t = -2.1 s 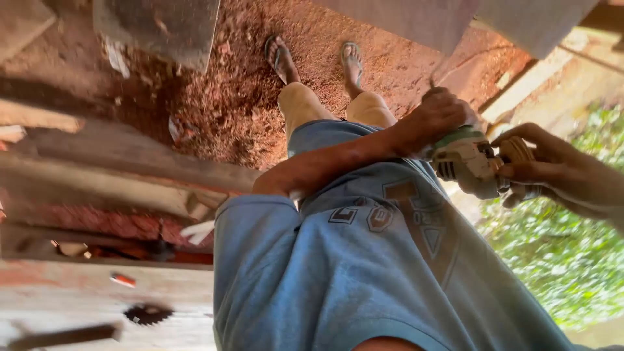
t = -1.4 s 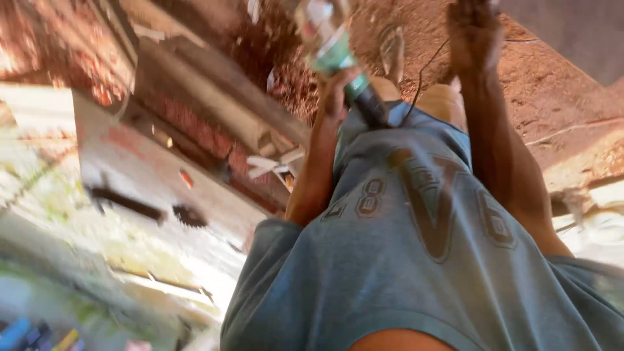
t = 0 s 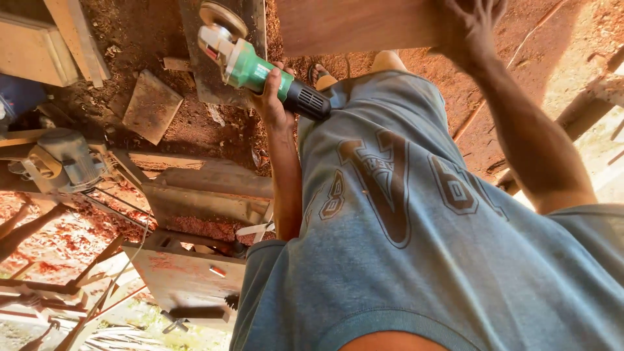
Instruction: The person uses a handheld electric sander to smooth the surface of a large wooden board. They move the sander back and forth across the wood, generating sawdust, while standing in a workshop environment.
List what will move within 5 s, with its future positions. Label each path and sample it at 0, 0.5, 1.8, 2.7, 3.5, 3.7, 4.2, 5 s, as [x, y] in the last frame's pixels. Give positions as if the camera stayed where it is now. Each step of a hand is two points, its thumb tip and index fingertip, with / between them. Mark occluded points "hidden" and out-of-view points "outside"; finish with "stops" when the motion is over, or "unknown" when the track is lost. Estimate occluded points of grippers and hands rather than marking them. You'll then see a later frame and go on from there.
green and silver electric sander: [253, 72] [270, 85] [167, 73] [246, 83] [316, 67] [369, 63] [360, 63] [411, 73]
left hand: [277, 70]/[264, 61] [284, 78]/[280, 74] [178, 62]/[182, 63] [257, 77]/[258, 75] [342, 79]/[329, 74] [386, 78]/[358, 56] [373, 76]/[353, 60] [422, 87]/[396, 64]

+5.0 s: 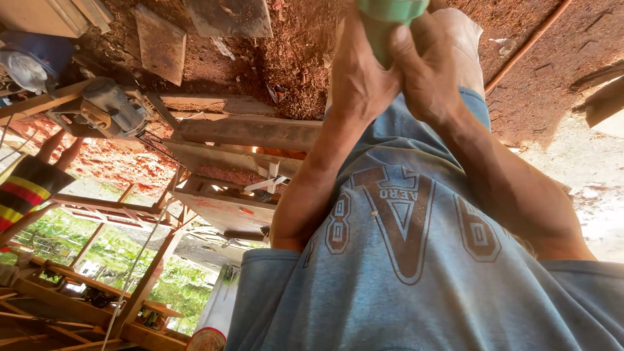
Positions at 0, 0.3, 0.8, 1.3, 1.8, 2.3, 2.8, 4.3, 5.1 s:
green and silver electric sander: [388, 20] [430, 17] [365, 24] [309, 25] [253, 28] [195, 32] [213, 31] [273, 32] [358, 29]
left hand: [411, 37]/outside [445, 39]/outside [386, 38]/[351, 5] [330, 38]/[301, 7] [275, 36]/[254, 11] [226, 35]/[197, 20] [238, 36]/[213, 13] [304, 46]/[264, 14] [383, 49]/[345, 15]
right hand: [397, 32]/[376, 10] [433, 33]/[409, 18] [359, 37]/[345, 9] [295, 37]/[291, 18] [234, 36]/[238, 24] [172, 36]/[183, 23] [194, 37]/[206, 24] [264, 40]/[263, 24] [365, 40]/[350, 21]

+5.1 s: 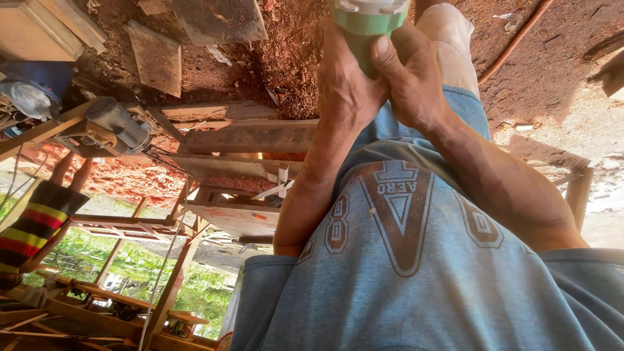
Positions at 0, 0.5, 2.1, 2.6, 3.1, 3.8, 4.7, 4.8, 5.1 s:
green and silver electric sander: [368, 29] [433, 16] [170, 8] [154, 14] [182, 19] outside outside outside outside
left hand: [395, 47]/[351, 15] [447, 39]/outside [208, 23]/[146, 6] [199, 30]/[145, 9] [222, 31]/[173, 11] [246, 3]/outside outside outside outside
right hand: [379, 42]/[357, 22] [436, 35]/[412, 24] unknown

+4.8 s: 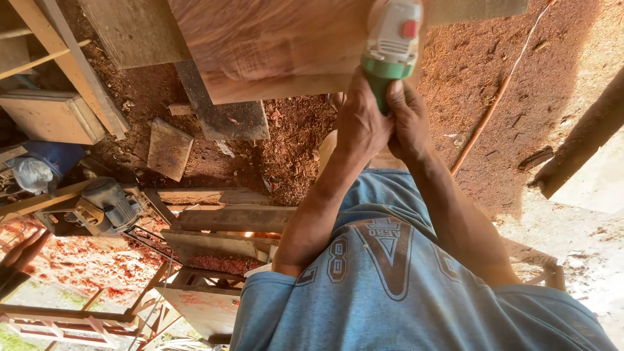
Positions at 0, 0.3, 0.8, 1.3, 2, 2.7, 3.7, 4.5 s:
green and silver electric sander: [386, 71] [391, 62] [321, 68] [269, 79] [213, 101] [272, 101] [281, 112] [360, 87]
left hand: [401, 85]/[378, 73] [406, 85]/[374, 64] [335, 81]/[314, 70] [286, 92]/[267, 83] [233, 109]/[212, 99] [286, 114]/[264, 101] [298, 121]/[276, 109] [376, 101]/[348, 85]
right hand: [394, 84]/[374, 78] [399, 78]/[378, 75] [329, 79]/[316, 79] [270, 88]/[262, 85] [208, 110]/[205, 101] [264, 115]/[260, 103] [284, 120]/[275, 110] [370, 98]/[350, 90]

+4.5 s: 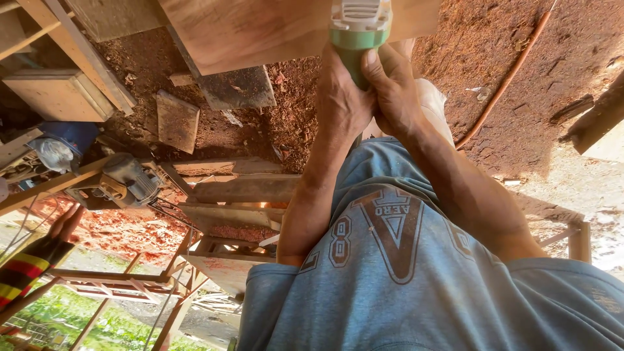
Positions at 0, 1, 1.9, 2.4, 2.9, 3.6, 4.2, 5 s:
green and silver electric sander: [358, 42] [381, 61] [237, 73] [209, 91] [259, 105] [360, 90] [402, 81] [308, 81]
left hand: [378, 58]/[346, 39] [401, 76]/[372, 56] [257, 81]/[239, 68] [231, 98]/[211, 86] [278, 111]/[255, 97] [377, 104]/[350, 84] [422, 98]/[383, 67] [331, 94]/[288, 70]
right hand: [369, 55]/[347, 45] [392, 75]/[376, 76] [233, 84]/[231, 80] [205, 104]/[206, 97] [261, 115]/[254, 106] [370, 104]/[352, 90] [409, 97]/[387, 84] [309, 96]/[299, 88]

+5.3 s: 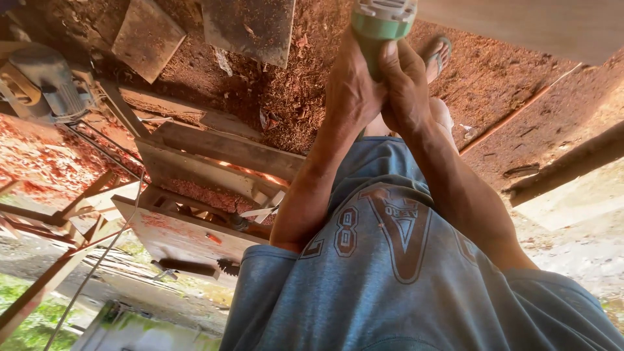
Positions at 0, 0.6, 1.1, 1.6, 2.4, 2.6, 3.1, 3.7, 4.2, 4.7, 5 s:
green and silver electric sander: [378, 31] outside outside outside outside outside outside outside outside [485, 3] [565, 15]
left hand: [395, 50]/[367, 24] outside [446, 8]/outside [550, 19]/outside outside [597, 26]/outside outside outside outside [500, 29]/[457, 4] [579, 43]/[526, 21]
right hand: [388, 45]/[365, 33] outside outside [568, 1]/outside outside/[610, 9] outside outside outside outside [515, 14]/[469, 8] [593, 33]/[543, 17]

